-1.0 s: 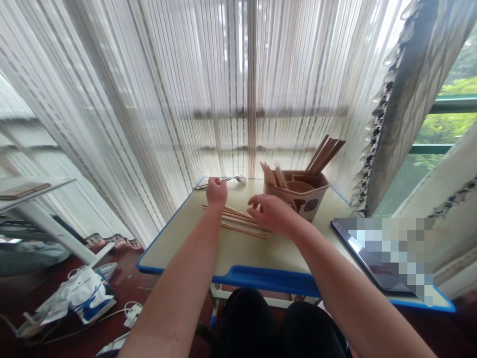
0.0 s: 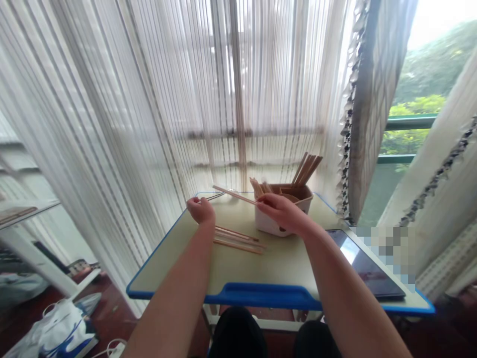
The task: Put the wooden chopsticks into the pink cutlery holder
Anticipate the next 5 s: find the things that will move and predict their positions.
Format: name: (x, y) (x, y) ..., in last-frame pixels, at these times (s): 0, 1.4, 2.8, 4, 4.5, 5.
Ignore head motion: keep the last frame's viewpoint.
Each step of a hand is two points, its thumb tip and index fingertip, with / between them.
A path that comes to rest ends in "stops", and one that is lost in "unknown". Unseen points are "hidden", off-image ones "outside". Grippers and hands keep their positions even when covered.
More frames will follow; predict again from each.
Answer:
wrapped pair of light wooden chopsticks: (241, 197) (271, 191) (279, 186) (277, 189) (277, 188) (280, 187)
left hand: (202, 200)/(198, 199) (221, 199)/(220, 197) (253, 205)/(252, 200) stops
right hand: (259, 205)/(256, 206) (276, 193)/(274, 190) (277, 191)/(274, 190) (274, 195)/(274, 197) (274, 195)/(272, 193) (277, 193)/(276, 191)

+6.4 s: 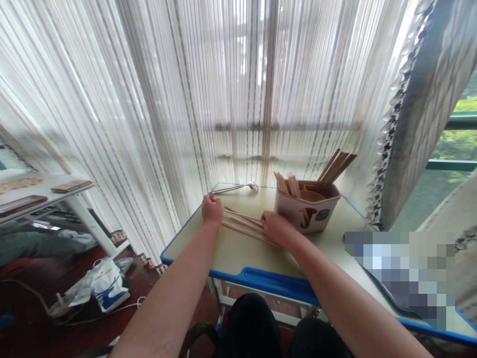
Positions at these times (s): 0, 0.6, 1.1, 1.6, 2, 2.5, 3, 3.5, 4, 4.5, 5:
wrapped pair of light wooden chopsticks: (243, 216) (253, 196) (244, 200) (243, 196) (247, 202) (243, 210) (242, 210) (250, 206) (304, 180) (355, 172) (303, 185)
left hand: (216, 199)/(214, 196) (208, 199)/(207, 199) (209, 199)/(209, 199) (211, 199)/(210, 199) (212, 198)/(212, 198) (213, 197)/(214, 198) (213, 198)/(214, 198) (214, 198)/(214, 198) (223, 198)/(224, 198) stops
right hand: (263, 221)/(262, 222) (262, 211)/(264, 215) (254, 216)/(258, 222) (254, 212)/(251, 215) (251, 220)/(250, 222) (251, 230)/(249, 231) (250, 230)/(247, 231) (253, 222)/(249, 219) (300, 191)/(289, 184) (355, 166)/(344, 164) (302, 182)/(303, 174)

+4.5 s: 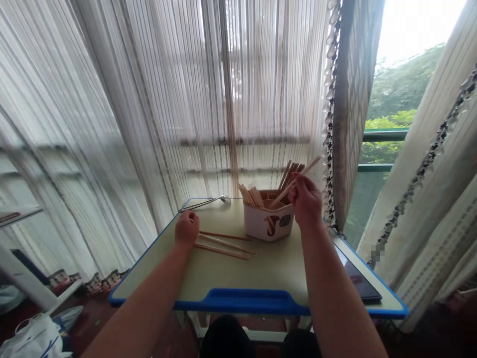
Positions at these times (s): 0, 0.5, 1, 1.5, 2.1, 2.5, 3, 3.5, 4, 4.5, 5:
wrapped pair of light wooden chopsticks: (294, 183) (259, 197) hidden hidden hidden hidden hidden hidden hidden hidden hidden
single brown wooden chopstick: (225, 236) (225, 236) (217, 234) (219, 230) (221, 204) (221, 230) (238, 206) (326, 193) (301, 188) (284, 180) (283, 177)
left hand: (195, 216)/(195, 216) (194, 216)/(194, 217) (187, 218)/(188, 217) (185, 217)/(185, 217) (186, 217)/(186, 218) (188, 217)/(187, 216) (200, 212)/(199, 208) unknown
right hand: (300, 176)/(293, 175) (262, 193)/(264, 185) (231, 238)/(230, 237) (234, 237)/(234, 238) (232, 227)/(221, 221) (220, 236)/(218, 236) (240, 206)/(237, 205) (350, 194)/(331, 194) (307, 183)/(301, 184) (273, 165)/(277, 167) (285, 165)/(283, 156)

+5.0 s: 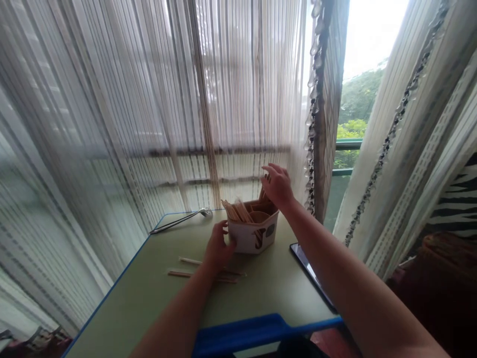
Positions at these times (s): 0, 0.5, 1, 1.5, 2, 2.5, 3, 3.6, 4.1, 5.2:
wrapped pair of light wooden chopsticks: (203, 264) (213, 267) (230, 251) (226, 246) (229, 249) (245, 247) (298, 212) (256, 207) hidden hidden
wrapped pair of light wooden chopsticks: (203, 277) (203, 277) (203, 277) (203, 277) (203, 277) (203, 277) (203, 277) (203, 277) (203, 277) (293, 240)
left hand: (232, 240)/(228, 222) (203, 227)/(200, 217) (191, 226)/(189, 223) (194, 225)/(198, 227) (202, 227)/(207, 226) (200, 224)/(206, 226) (206, 223)/(211, 226) (206, 223)/(212, 226) (202, 222)/(209, 224) (197, 222)/(197, 222)
right hand: (268, 178)/(264, 169) (237, 270)/(236, 266) (263, 250)/(258, 248) (257, 256)/(252, 253) (251, 263)/(248, 260) (254, 270)/(243, 264) (299, 212)/(296, 207) (249, 203)/(255, 209) (248, 223)/(244, 216) (317, 206)/(314, 209)

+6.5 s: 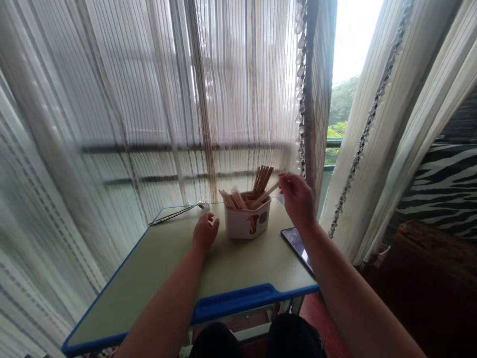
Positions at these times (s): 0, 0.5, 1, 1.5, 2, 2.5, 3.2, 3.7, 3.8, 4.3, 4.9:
wrapped pair of light wooden chopsticks: (268, 192) (282, 187) (264, 187) (257, 181) (250, 193) (247, 197) (244, 196) hidden hidden hidden hidden
left hand: (217, 219)/(215, 217) (216, 220)/(214, 217) (216, 220)/(214, 217) (217, 220)/(216, 217) (218, 221)/(217, 217) (218, 220)/(217, 217) (219, 221)/(218, 219) (214, 223)/(211, 220) (208, 227)/(203, 225) (178, 231)/(174, 230) (174, 229)/(169, 229)
right hand: (283, 179)/(280, 177) (298, 188)/(302, 172) (267, 190)/(267, 191) (248, 205)/(251, 207) (249, 199)/(247, 198) (246, 202)/(244, 202) (237, 201)/(242, 185) (228, 217)/(223, 200) (221, 223)/(214, 210) (196, 215)/(189, 208) (196, 211)/(194, 212)

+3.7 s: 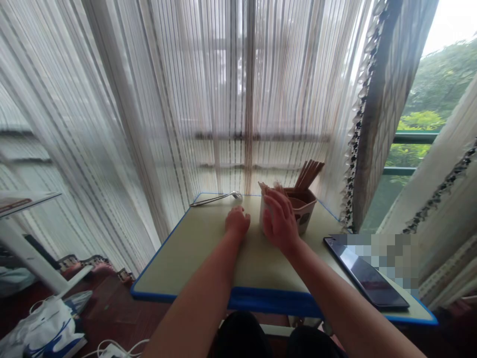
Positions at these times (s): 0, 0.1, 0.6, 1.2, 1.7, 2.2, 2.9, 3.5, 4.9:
long shiny flat-handled metal utensil: (217, 200) (217, 200) (217, 200) (217, 204) (223, 206) (225, 205) (231, 196) (221, 238) (228, 244)
left hand: (247, 215)/(244, 212) (240, 218)/(236, 215) (213, 216)/(210, 215) (210, 213)/(205, 213) (209, 213)/(206, 213) (204, 214)/(206, 209) (209, 211)/(211, 212) (202, 212)/(205, 213) (198, 213)/(200, 212)
right hand: (267, 212)/(264, 193) (259, 217)/(252, 202) (230, 204)/(224, 196) (229, 200)/(228, 201) (235, 201)/(233, 202) (237, 201)/(234, 203) (244, 197)/(240, 197) (232, 225)/(232, 232) (243, 220)/(236, 213)

